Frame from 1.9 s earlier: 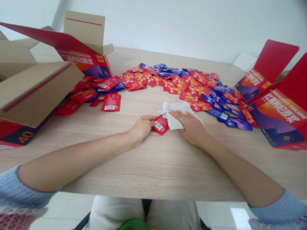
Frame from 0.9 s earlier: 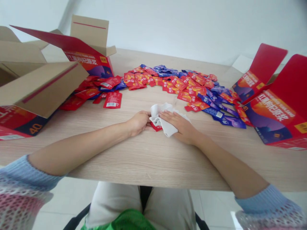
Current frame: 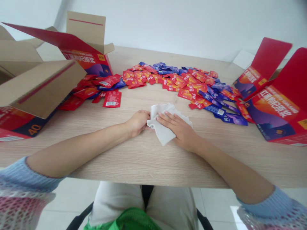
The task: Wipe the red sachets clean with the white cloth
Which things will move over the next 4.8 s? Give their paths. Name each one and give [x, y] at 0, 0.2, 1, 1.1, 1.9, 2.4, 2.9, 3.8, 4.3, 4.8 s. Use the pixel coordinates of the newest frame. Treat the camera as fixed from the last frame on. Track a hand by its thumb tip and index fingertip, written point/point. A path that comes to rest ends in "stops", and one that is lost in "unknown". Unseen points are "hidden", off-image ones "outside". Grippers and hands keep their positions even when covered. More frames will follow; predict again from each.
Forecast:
white cloth: [164, 123] [161, 131] [177, 117] [177, 115] [166, 121] [180, 108] [165, 125] [166, 125] [178, 113] [195, 98]
red sachet: hidden hidden [163, 117] [162, 115] [164, 118] [165, 120] [162, 123] [157, 128] [163, 121] [161, 112]
left hand: [153, 123]/[163, 117] [155, 120]/[164, 118] [157, 120]/[163, 115] [156, 120]/[162, 115] [156, 122]/[163, 117] [158, 123]/[164, 120] [158, 122]/[165, 119] [158, 125]/[164, 121] [162, 124]/[165, 119] [158, 118]/[158, 115]
right hand: [172, 133]/[158, 118] [164, 141]/[150, 130] [186, 121]/[177, 113] [188, 119]/[179, 109] [171, 133]/[157, 117] [183, 118]/[177, 106] [171, 135]/[159, 120] [175, 129]/[163, 115] [187, 118]/[173, 113] [198, 105]/[195, 99]

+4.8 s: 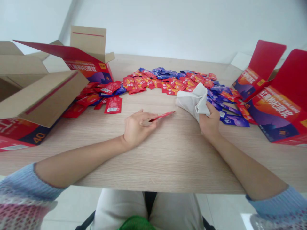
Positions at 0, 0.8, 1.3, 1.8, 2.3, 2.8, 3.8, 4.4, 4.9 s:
white cloth: [194, 102] [165, 124] [178, 114] [168, 125] [174, 118] [167, 123] [168, 120] [168, 122] [170, 119]
red sachet: [162, 116] [163, 121] [163, 124] [163, 126] [163, 127] [160, 127] [155, 126] [159, 127] [162, 129]
left hand: [159, 123]/[159, 119] [169, 147]/[164, 144] [167, 143]/[163, 140] [162, 143]/[161, 143] [164, 144]/[159, 143] [160, 136]/[161, 136] [160, 138]/[161, 138] [160, 137]/[161, 137] [159, 137]/[159, 138]
right hand: [197, 108]/[194, 102] [173, 132]/[160, 123] [186, 119]/[175, 111] [176, 129]/[162, 129] [184, 120]/[172, 114] [178, 128]/[161, 124] [177, 124]/[164, 120] [181, 125]/[167, 119] [179, 125]/[167, 117]

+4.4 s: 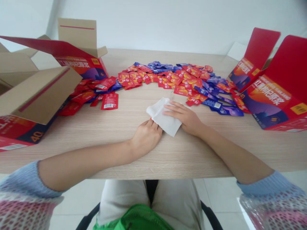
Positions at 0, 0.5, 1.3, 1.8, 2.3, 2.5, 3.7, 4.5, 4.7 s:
white cloth: [165, 116] [167, 112] [163, 119] [173, 106] [163, 121] [162, 119] [167, 113] [157, 120] [168, 107]
red sachet: [156, 121] [159, 122] [159, 118] [159, 116] [157, 106] [156, 103] [151, 109] [154, 111] [155, 112]
right hand: [177, 117]/[163, 112] [176, 118]/[163, 111] [169, 127]/[155, 120] [180, 114]/[169, 104] [171, 130]/[157, 120] [171, 131]/[156, 120] [177, 124]/[164, 111] [169, 130]/[155, 118] [177, 116]/[166, 106]

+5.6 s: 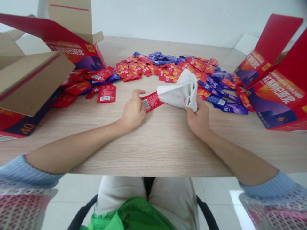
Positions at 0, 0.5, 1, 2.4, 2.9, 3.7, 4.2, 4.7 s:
white cloth: [181, 91] [180, 96] [159, 115] [159, 114] [180, 110] stops
red sachet: [152, 102] [164, 117] hidden hidden [153, 110] [81, 66] hidden hidden
left hand: [143, 104]/[144, 93] [151, 113]/[156, 108] [153, 113]/[158, 110] [152, 114]/[157, 105] [141, 106]/[149, 105] [89, 70]/[90, 66] [103, 80]/[105, 76] [101, 83]/[101, 78]
right hand: [184, 106]/[180, 98] [189, 101]/[183, 88] [166, 120]/[151, 114] [167, 118]/[149, 114] [187, 115]/[176, 119] [190, 114]/[175, 115] stops

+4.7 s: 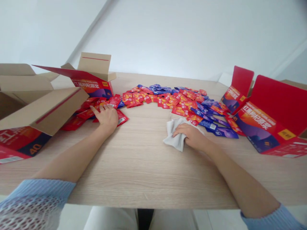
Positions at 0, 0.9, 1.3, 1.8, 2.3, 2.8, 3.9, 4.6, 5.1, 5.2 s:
white cloth: [177, 134] [174, 135] [173, 135] [173, 135] [169, 132] [169, 131] [170, 134] [162, 140] [171, 128] [170, 128]
red sachet: hidden hidden hidden [130, 99] [137, 119] [134, 111] [154, 144] [155, 141] stops
red sachet: hidden hidden hidden [138, 99] [142, 110] [154, 119] stops
left hand: [110, 110]/[110, 106] [117, 113]/[119, 112] [133, 115]/[133, 114] [139, 109]/[135, 104] [141, 129]/[139, 118] [133, 118]/[130, 115] [155, 138]/[162, 135] [154, 134]/[159, 134] [152, 132]/[160, 133] [152, 132]/[160, 133]
right hand: [186, 138]/[173, 138] [185, 143]/[169, 137] [179, 143]/[165, 136] [179, 144]/[165, 136] [174, 140]/[163, 132] [174, 139]/[163, 131] [164, 148]/[157, 131] [159, 160]/[148, 142] [166, 141]/[160, 127] [166, 143]/[159, 128]

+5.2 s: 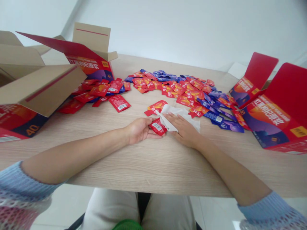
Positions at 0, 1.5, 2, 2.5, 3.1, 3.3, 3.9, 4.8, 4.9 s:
white cloth: [175, 118] [170, 125] [167, 127] [171, 122] [173, 123] [162, 130] [176, 117] [167, 122] [171, 118]
left hand: [155, 121]/[163, 122] [154, 116]/[163, 121] [154, 119]/[160, 118] [155, 124]/[162, 120] [152, 117]/[161, 118] [150, 113]/[164, 117] [152, 119]/[161, 120] [148, 123]/[163, 117] [149, 124]/[165, 118]
right hand: [169, 132]/[163, 117] [168, 141]/[158, 124] [157, 145]/[152, 123] [167, 135]/[159, 121] [162, 136]/[158, 118] [159, 151]/[148, 132] [171, 130]/[165, 114] [171, 134]/[160, 123] [173, 129]/[164, 119]

